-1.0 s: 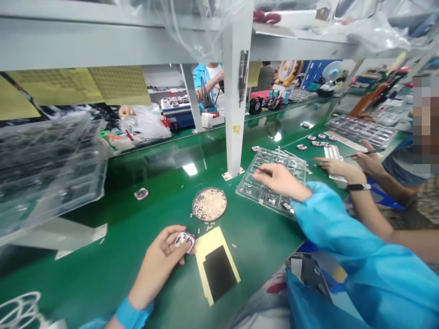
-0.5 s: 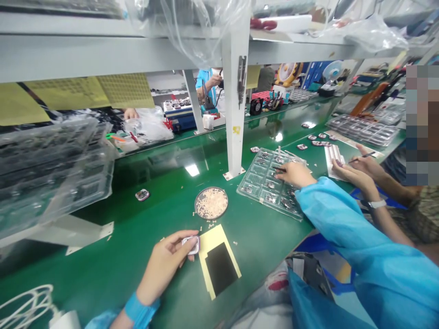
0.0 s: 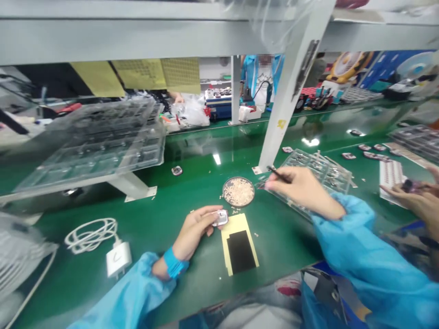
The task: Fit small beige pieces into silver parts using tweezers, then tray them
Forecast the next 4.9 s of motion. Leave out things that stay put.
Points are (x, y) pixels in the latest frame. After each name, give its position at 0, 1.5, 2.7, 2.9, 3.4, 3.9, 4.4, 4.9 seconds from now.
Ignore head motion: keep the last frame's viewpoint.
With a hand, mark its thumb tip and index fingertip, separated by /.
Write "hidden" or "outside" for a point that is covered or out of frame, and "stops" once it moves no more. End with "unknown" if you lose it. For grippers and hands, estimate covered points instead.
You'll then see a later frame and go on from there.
black tweezers: (279, 175) (237, 205) (237, 206) (238, 211) (239, 220) (239, 215) (240, 211) (237, 206)
small silver circuit module: (261, 184) (219, 212) (222, 214) (223, 214) (221, 218) (223, 218) (224, 215) (221, 214)
left hand: (219, 212)/(224, 208) (222, 219)/(218, 203) (226, 221)/(224, 205) (225, 221)/(224, 205) (228, 226)/(226, 208) (227, 225)/(227, 207) (226, 222)/(225, 205) (224, 219)/(225, 207)
right hand: (267, 183)/(269, 182) (224, 212)/(228, 215) (226, 216)/(228, 205) (229, 225)/(227, 212) (233, 223)/(224, 216) (235, 223)/(228, 218) (231, 220)/(228, 208) (223, 218)/(223, 208)

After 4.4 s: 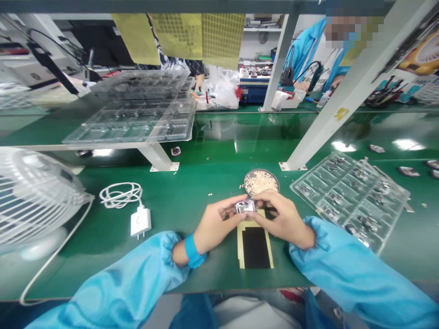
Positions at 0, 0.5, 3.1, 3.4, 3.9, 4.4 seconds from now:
black tweezers: (264, 207) (261, 201) hidden (279, 186) (279, 193) (278, 187)
pink and silver casing: (245, 207) (246, 205) (270, 181) (266, 179) (288, 188) (280, 193)
small silver circuit module: (245, 207) (246, 205) (270, 181) (266, 179) (288, 188) (280, 193)
left hand: (247, 215)/(247, 196) (247, 212)/(248, 199) (254, 185)/(246, 177) (251, 184)/(248, 177) (256, 194)/(255, 184) (257, 195)/(257, 188)
right hand: (252, 214)/(251, 200) (245, 210)/(245, 199) (279, 178)/(274, 173) (275, 187)/(267, 182) (269, 195)/(266, 183) (271, 187)/(271, 190)

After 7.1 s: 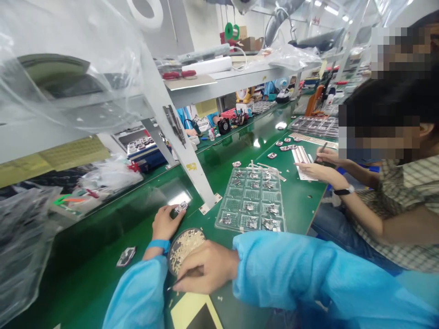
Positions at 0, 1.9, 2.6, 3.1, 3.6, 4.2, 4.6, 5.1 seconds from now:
black tweezers: (189, 274) (199, 241) (200, 234) (193, 236) (194, 272) stops
pink and silver casing: (180, 209) (177, 208) (169, 213) (149, 218) (140, 325) outside stops
yellow sheet with black pads: (196, 313) (196, 313) (196, 313) (196, 313) (196, 313) outside outside outside
left hand: (183, 210)/(178, 206) (179, 209)/(172, 205) (178, 211)/(167, 212) (162, 217)/(145, 213) (159, 296)/(164, 285) (185, 309)/(190, 295) (184, 307)/(190, 291) (184, 306)/(191, 291)
right hand: (172, 293)/(179, 284) (188, 248)/(198, 253) (191, 242)/(189, 247) (187, 245)/(202, 252) (186, 282)/(191, 280) (192, 287)/(195, 288) (189, 284)/(193, 288) (188, 292)/(180, 297)

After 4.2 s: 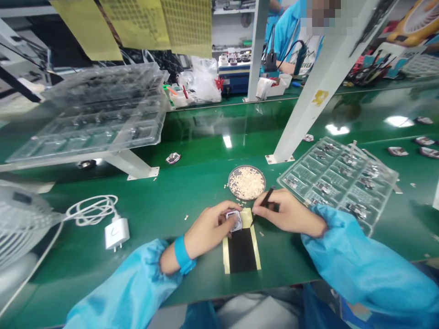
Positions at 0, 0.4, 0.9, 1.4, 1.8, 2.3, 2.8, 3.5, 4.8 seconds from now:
black tweezers: (263, 204) (266, 203) (268, 205) (268, 207) (267, 207) (268, 204) (264, 199) (274, 207) (272, 196)
pink and silver casing: (234, 220) (234, 220) (235, 220) (235, 220) (235, 220) (235, 217) (233, 212) (241, 217) (244, 217)
left hand: (237, 217)/(241, 211) (237, 216)/(242, 209) (238, 215)/(242, 209) (238, 216)/(243, 209) (238, 216)/(243, 208) (238, 220)/(243, 205) (235, 207)/(240, 197) (242, 223)/(248, 200) (246, 223)/(249, 200)
right hand: (254, 210)/(253, 211) (256, 207)/(255, 211) (254, 211)/(248, 209) (254, 213)/(247, 212) (254, 214)/(247, 212) (254, 209)/(251, 209) (261, 198)/(258, 203) (253, 217)/(252, 209) (256, 200)/(258, 200)

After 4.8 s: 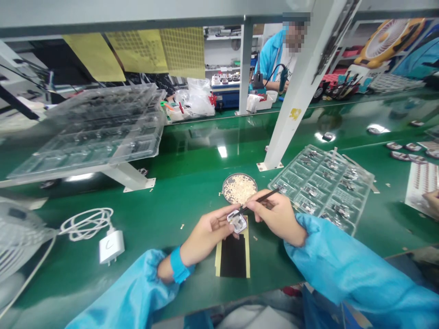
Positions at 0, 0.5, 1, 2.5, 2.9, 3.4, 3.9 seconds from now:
black tweezers: (261, 199) (274, 196) (360, 205) (243, 201) stops
pink and silver casing: (237, 221) (234, 222) (230, 218) (224, 208) stops
small silver circuit module: hidden hidden (341, 207) (224, 207) stops
left hand: (239, 226)/(241, 205) (239, 221)/(237, 206) (236, 221)/(231, 207) (224, 213)/(226, 198) (228, 217)/(225, 198) stops
right hand: (247, 204)/(248, 204) (271, 180)/(266, 199) (348, 204)/(354, 209) (229, 211)/(233, 214) (230, 208)/(235, 215) stops

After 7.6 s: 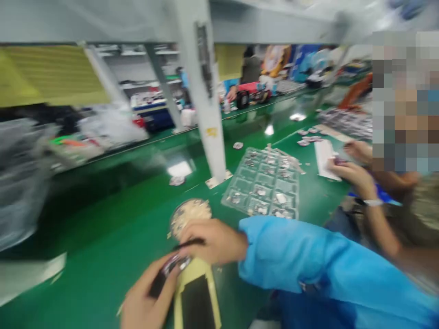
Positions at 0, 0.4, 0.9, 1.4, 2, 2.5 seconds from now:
black tweezers: (190, 243) (189, 254) (189, 256) (190, 243) (186, 256) (194, 215)
pink and silver casing: (176, 263) (172, 268) (172, 271) (172, 265) (168, 272) (172, 262)
right hand: (176, 259)/(180, 251) (177, 270)/(175, 264) (181, 269)/(179, 267) (180, 255)/(178, 250) (177, 266)/(176, 266) (193, 220)/(189, 220)

